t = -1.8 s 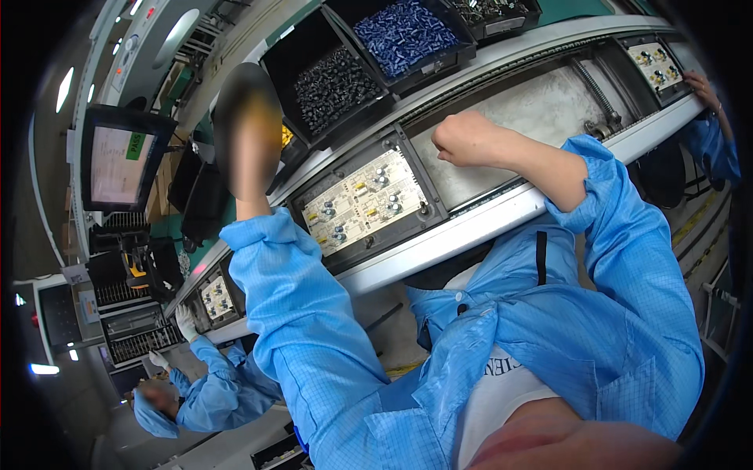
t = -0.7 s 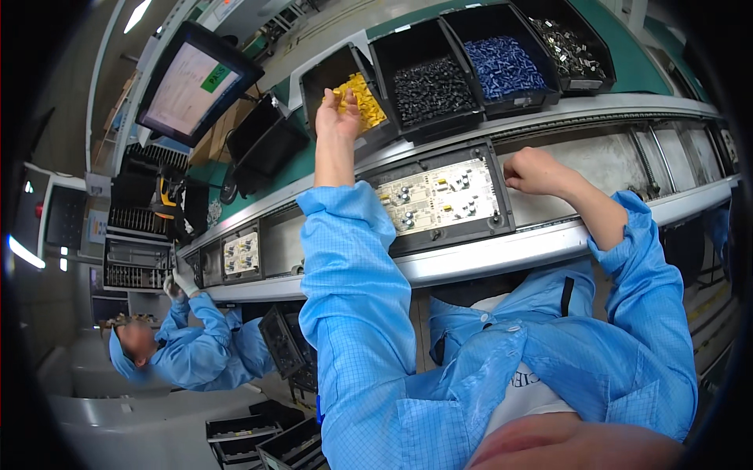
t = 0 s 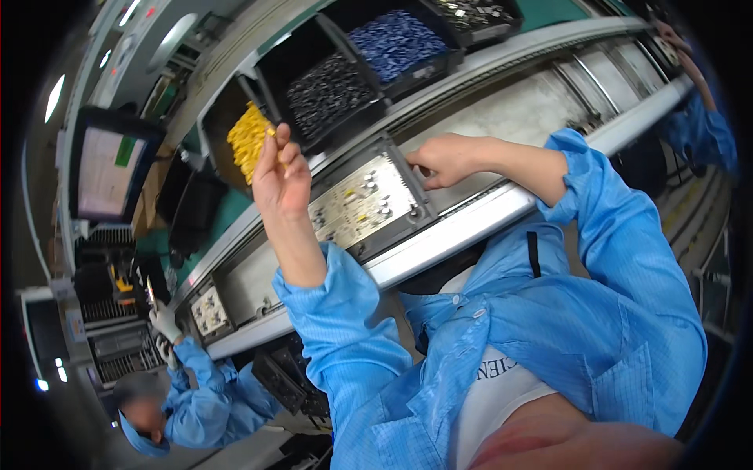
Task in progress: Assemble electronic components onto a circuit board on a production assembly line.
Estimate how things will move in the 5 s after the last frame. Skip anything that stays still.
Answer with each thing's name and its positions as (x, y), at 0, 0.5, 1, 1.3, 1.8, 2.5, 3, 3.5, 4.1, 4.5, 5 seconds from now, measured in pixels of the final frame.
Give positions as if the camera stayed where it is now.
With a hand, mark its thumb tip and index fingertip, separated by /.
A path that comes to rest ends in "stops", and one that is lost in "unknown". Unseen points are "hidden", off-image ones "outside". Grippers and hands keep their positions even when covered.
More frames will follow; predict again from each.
handful of yellow capacitors: (279, 148) (322, 143) (352, 171) (355, 174) (360, 181) hidden hidden (304, 181) (302, 175) (304, 179) (320, 173)
handful of blue capacitors: hidden hidden hidden hidden hidden (415, 124) (398, 139) (388, 155) (389, 165) (392, 168) hidden
left hand: (264, 140)/(269, 128) (322, 143)/(322, 129) (350, 172)/(351, 163) (353, 176)/(353, 166) (353, 186)/(351, 178) (359, 187)/(360, 185) (359, 185)/(360, 182) (300, 161)/(304, 146) (288, 154)/(304, 151) (289, 156)/(305, 155) (315, 162)/(325, 156)
right hand: (428, 184)/(415, 170) (401, 57)/(398, 53) (384, 52)/(384, 49) (378, 27)/(378, 32) (389, 32)/(388, 34) (402, 110)/(395, 115) (390, 129)/(383, 135) (391, 151)/(388, 151) (392, 162)/(396, 154) (394, 163)/(397, 155) (390, 146)/(391, 143)

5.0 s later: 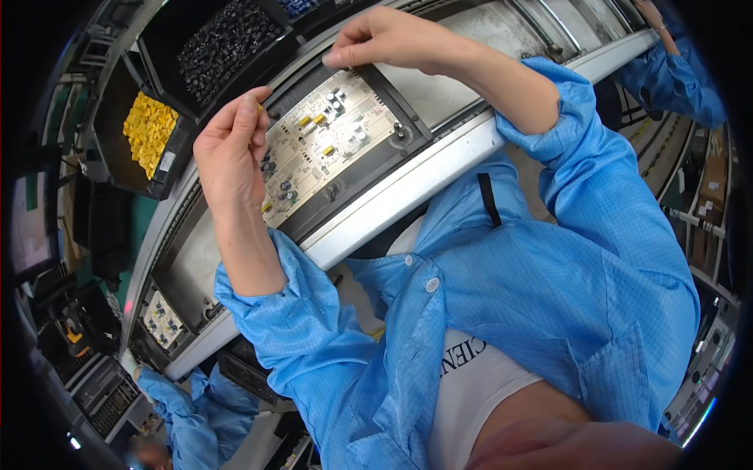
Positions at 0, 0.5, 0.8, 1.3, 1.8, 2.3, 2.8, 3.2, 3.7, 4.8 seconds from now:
handful of yellow capacitors: (259, 110) (315, 133) (331, 141) (326, 134) (304, 164) (323, 160) (328, 159) (282, 154) (230, 151) (228, 150)
handful of blue capacitors: hidden hidden hidden hidden (341, 61) (349, 54) (342, 59) (336, 63) (328, 68) (369, 105)
left hand: (253, 97)/(263, 90) (312, 135)/(313, 125) (326, 143)/(325, 133) (318, 137)/(323, 120) (300, 170)/(296, 160) (315, 162)/(310, 157) (322, 161)/(316, 158) (329, 157)/(325, 152) (223, 147)/(226, 126) (209, 135)/(227, 124)
right hand: (341, 69)/(341, 67) (324, 53)/(320, 59) (316, 53)/(318, 58) (320, 48)/(326, 54) (311, 55)/(320, 63) (320, 49)/(328, 58) (321, 51)/(325, 60) (323, 51)/(321, 60) (335, 61)/(325, 64) (366, 101)/(368, 99)

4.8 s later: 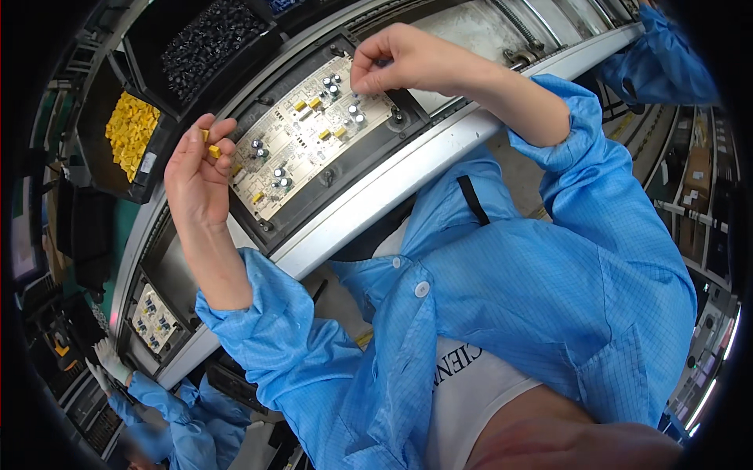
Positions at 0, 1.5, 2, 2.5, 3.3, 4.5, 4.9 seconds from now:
circuit board in black carrier tray: (305, 136) (316, 128) (316, 122) (325, 115) (333, 101) (303, 137) (276, 161)
handful of yellow capacitors: (211, 145) (221, 150) (192, 166) (194, 164) hidden (196, 163) (185, 171)
left hand: (191, 129)/(210, 118) (206, 121)/(220, 116) (170, 138)/(186, 131) (173, 138)/(187, 132) (171, 135)/(186, 132) (176, 135)/(190, 126) (160, 147)/(173, 135)
right hand: (353, 90)/(355, 89) (363, 34)/(376, 43) (364, 19)/(373, 28) (367, 18)/(377, 27) (376, 8)/(384, 17) (342, 42)/(349, 47) (315, 50)/(316, 61)

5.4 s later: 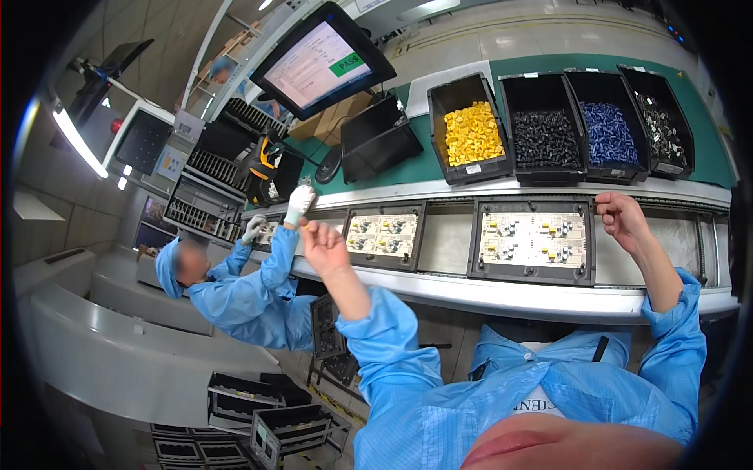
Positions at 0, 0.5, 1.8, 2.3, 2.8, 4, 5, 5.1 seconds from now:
handful of yellow capacitors: (461, 204) (427, 213) (503, 212) (501, 223) (505, 227) hidden hidden hidden
left hand: (301, 226)/(304, 217) (415, 210)/(422, 202) (502, 211)/(502, 206) (496, 222)/(497, 216) (499, 225)/(500, 221) (486, 192)/(493, 182) (472, 183)/(475, 180) (472, 184)/(474, 181)
right hand: (607, 203)/(598, 199) (601, 195)/(602, 200) (589, 211)/(584, 209) (590, 216)/(583, 212) (587, 216)/(581, 213) (590, 214)/(585, 211) (588, 204)/(584, 200) (588, 205)/(584, 199)

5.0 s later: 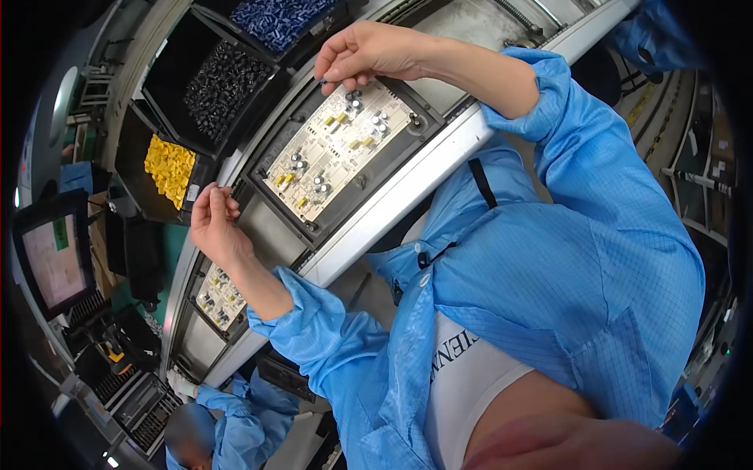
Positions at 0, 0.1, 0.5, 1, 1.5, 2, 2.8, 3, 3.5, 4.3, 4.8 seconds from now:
handful of yellow capacitors: hidden hidden hidden hidden hidden hidden hidden (237, 181) (243, 180) (253, 179) (245, 180)
handful of blue capacitors: (322, 81) (321, 83) (317, 88) hidden hidden hidden (312, 95) (316, 103) (318, 123) hidden hidden
left hand: (213, 189)/(213, 183) (213, 190)/(213, 185) (211, 190)/(211, 183) (223, 191)/(224, 187) (222, 191)/(224, 189) (220, 192)/(221, 189) (235, 179)/(232, 169) (240, 179)/(233, 167) (249, 177)/(241, 166) (261, 183)/(257, 171) (251, 182)/(241, 168)
right hand: (326, 78)/(320, 78) (327, 80)/(320, 78) (324, 79)/(318, 80) (308, 100)/(309, 101) (302, 97)/(302, 96) (297, 102)/(296, 101) (320, 96)/(309, 92) (321, 102)/(313, 99) (326, 119)/(318, 114) (335, 123)/(334, 119) outside

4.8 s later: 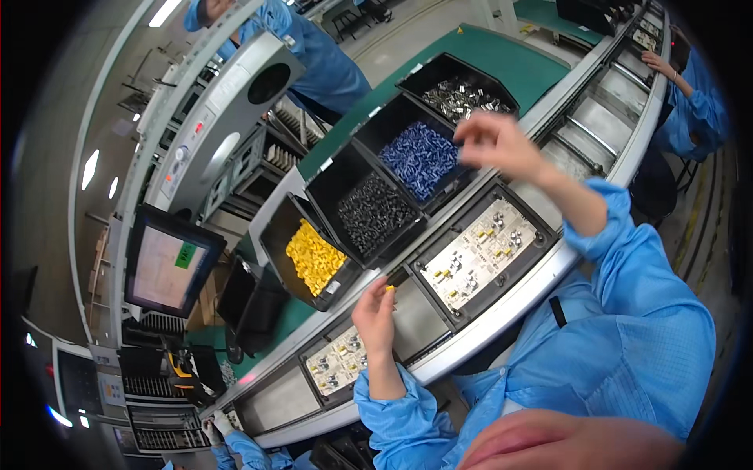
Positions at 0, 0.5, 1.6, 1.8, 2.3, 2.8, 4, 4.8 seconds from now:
handful of yellow capacitors: (389, 288) hidden (476, 277) (477, 278) (471, 280) stops
handful of blue capacitors: hidden hidden hidden (467, 226) (473, 244) (477, 243) hidden hidden
left hand: (391, 291)/(384, 278) (388, 294)/(387, 283) (460, 287)/(458, 283) (462, 287)/(460, 284) (453, 283)/(451, 275) (440, 277)/(437, 269) (451, 281)/(446, 272) (458, 287)/(453, 278)
right hand: (463, 153)/(460, 137) (497, 111)/(484, 104) (469, 207)/(464, 214) (471, 221)/(465, 224) (477, 243)/(472, 242) (478, 240)/(477, 241) (497, 251)/(501, 241) (514, 248)/(516, 240)

